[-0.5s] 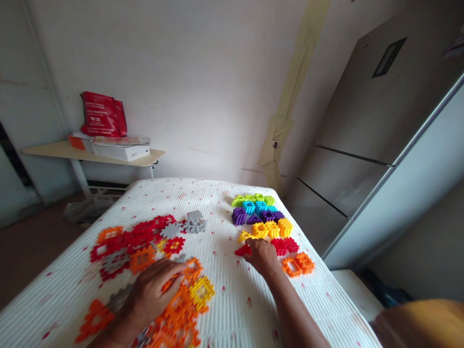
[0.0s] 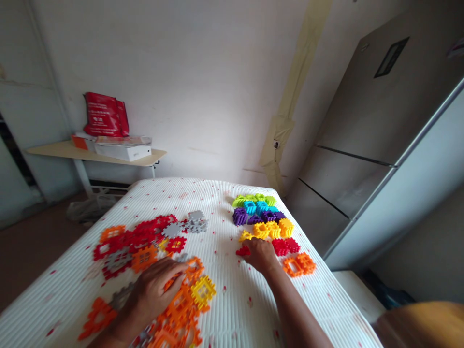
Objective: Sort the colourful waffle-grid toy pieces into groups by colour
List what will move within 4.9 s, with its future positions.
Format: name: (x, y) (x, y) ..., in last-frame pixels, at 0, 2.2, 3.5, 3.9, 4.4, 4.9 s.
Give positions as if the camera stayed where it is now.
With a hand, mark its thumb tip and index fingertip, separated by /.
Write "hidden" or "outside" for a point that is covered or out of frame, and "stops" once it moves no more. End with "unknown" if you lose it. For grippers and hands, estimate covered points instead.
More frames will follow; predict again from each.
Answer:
red square grid piece: (175, 246) (183, 241) (199, 270) (200, 266) (203, 265) (200, 269)
left hand: (179, 273)/(189, 269) (179, 243)/(179, 246) (196, 268)/(193, 262) (193, 264)/(191, 264) (197, 268)/(192, 271) (197, 267)/(192, 265)
right hand: (244, 254)/(245, 247) (213, 281)/(213, 285) (210, 278)/(202, 259) (200, 283)/(207, 259) (203, 284)/(207, 253) (208, 280)/(202, 256)

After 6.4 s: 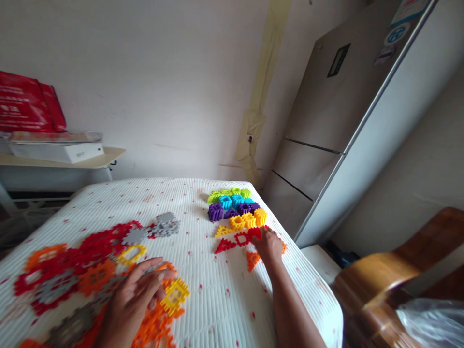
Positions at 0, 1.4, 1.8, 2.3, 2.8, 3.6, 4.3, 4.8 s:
red solid gear piece: hidden hidden (108, 247) (95, 253) (164, 268) (263, 223) (268, 229) (267, 231)
right hand: (256, 236)/(260, 235) (202, 276)/(202, 284) (202, 275)/(203, 284) (201, 274)/(203, 283) (164, 294)/(175, 257) (260, 229)/(261, 220) (268, 234)/(270, 228) (272, 233)/(273, 223)

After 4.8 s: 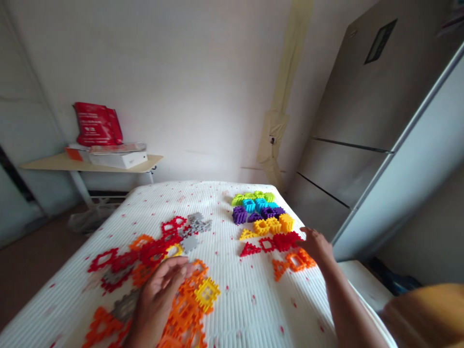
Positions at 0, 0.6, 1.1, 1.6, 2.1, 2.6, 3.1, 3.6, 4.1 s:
red square frame piece: hidden (152, 246) (168, 242) (213, 267) (260, 242) (266, 241) stops
left hand: (186, 265)/(183, 261) (168, 245)/(170, 243) (175, 240)/(176, 238) (207, 263)/(206, 255) (203, 261)/(202, 257) (201, 261)/(201, 258) (200, 262)/(200, 259) (195, 261)/(199, 258) (178, 223)/(177, 219)
right hand: (299, 240)/(300, 230) (239, 261)/(236, 265) (229, 278)/(227, 278) (216, 285)/(217, 260) (258, 247)/(260, 240) (269, 247)/(270, 248) (268, 249)/(269, 249) (267, 247)/(268, 247) (259, 245)/(257, 247)

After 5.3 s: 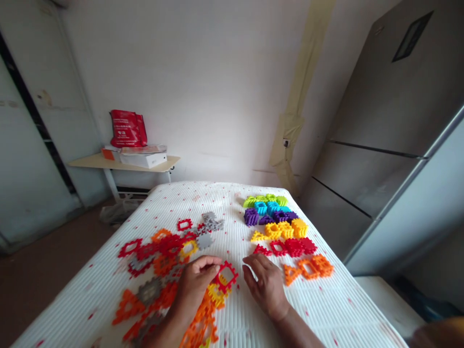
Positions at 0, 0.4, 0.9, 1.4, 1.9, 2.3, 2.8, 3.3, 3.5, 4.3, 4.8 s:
red square frame piece: (225, 276) (230, 276) (230, 271) (232, 265) (278, 244) stops
red square frame piece: (184, 224) (184, 224) (184, 224) (184, 224) (184, 224) (184, 224) (184, 224) (186, 222) (187, 219) (229, 258) (241, 254)
left hand: (218, 265)/(219, 262) (225, 272)/(224, 257) (226, 268)/(219, 269) (230, 270)/(221, 266) (221, 268)/(218, 263) (221, 268)/(219, 263) (198, 238)/(201, 237) (190, 218)/(187, 218) (195, 214)/(191, 221) (226, 260)/(221, 267) (226, 260)/(224, 260)
right hand: (247, 268)/(242, 265) (239, 274)/(237, 267) (223, 291)/(232, 271) (235, 279)/(237, 261) (281, 248)/(283, 251) (281, 251)/(282, 253) (276, 246)/(275, 248) (271, 250)/(268, 252) (271, 250)/(267, 252) (230, 278)/(238, 253) (243, 269)/(245, 249)

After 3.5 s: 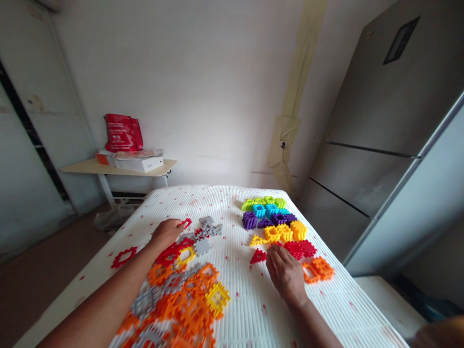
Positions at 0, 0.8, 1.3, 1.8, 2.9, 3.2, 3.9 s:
red square frame piece: (184, 224) (228, 264) (240, 260) (279, 248) stops
left hand: (193, 220)/(188, 227) (225, 267)/(220, 274) (225, 266)/(223, 266) (219, 264)/(217, 266) (215, 261)/(216, 263) (185, 243)/(185, 244) (186, 243)/(185, 246)
right hand: (270, 254)/(267, 257) (229, 286)/(237, 259) (243, 275)/(244, 254) (279, 251)/(282, 252) (280, 254)/(281, 251) (273, 255)/(271, 251) (271, 257)/(266, 255)

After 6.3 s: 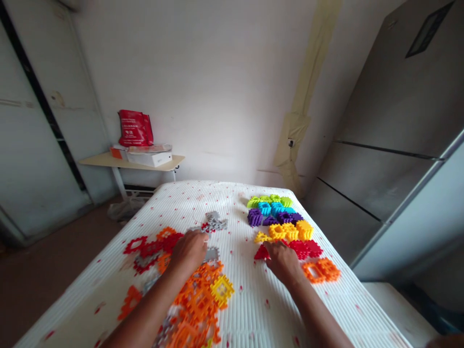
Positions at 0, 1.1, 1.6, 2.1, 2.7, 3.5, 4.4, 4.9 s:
red square grid piece: (206, 227) (212, 230) (205, 227) (211, 250) (214, 249) (228, 254) (284, 235) (301, 248)
left hand: (205, 243)/(209, 244) (211, 234)/(208, 226) (203, 229)/(203, 226) (202, 231)/(201, 228) (210, 256)/(214, 240) (228, 257)/(221, 256) (228, 257)/(228, 256) (234, 262)/(228, 259)
right hand: (274, 254)/(267, 250) (240, 277)/(242, 285) (240, 276)/(242, 285) (239, 276)/(243, 286) (239, 278)/(242, 285) (244, 265)/(247, 250) (284, 245)/(288, 236) (304, 252)/(307, 250)

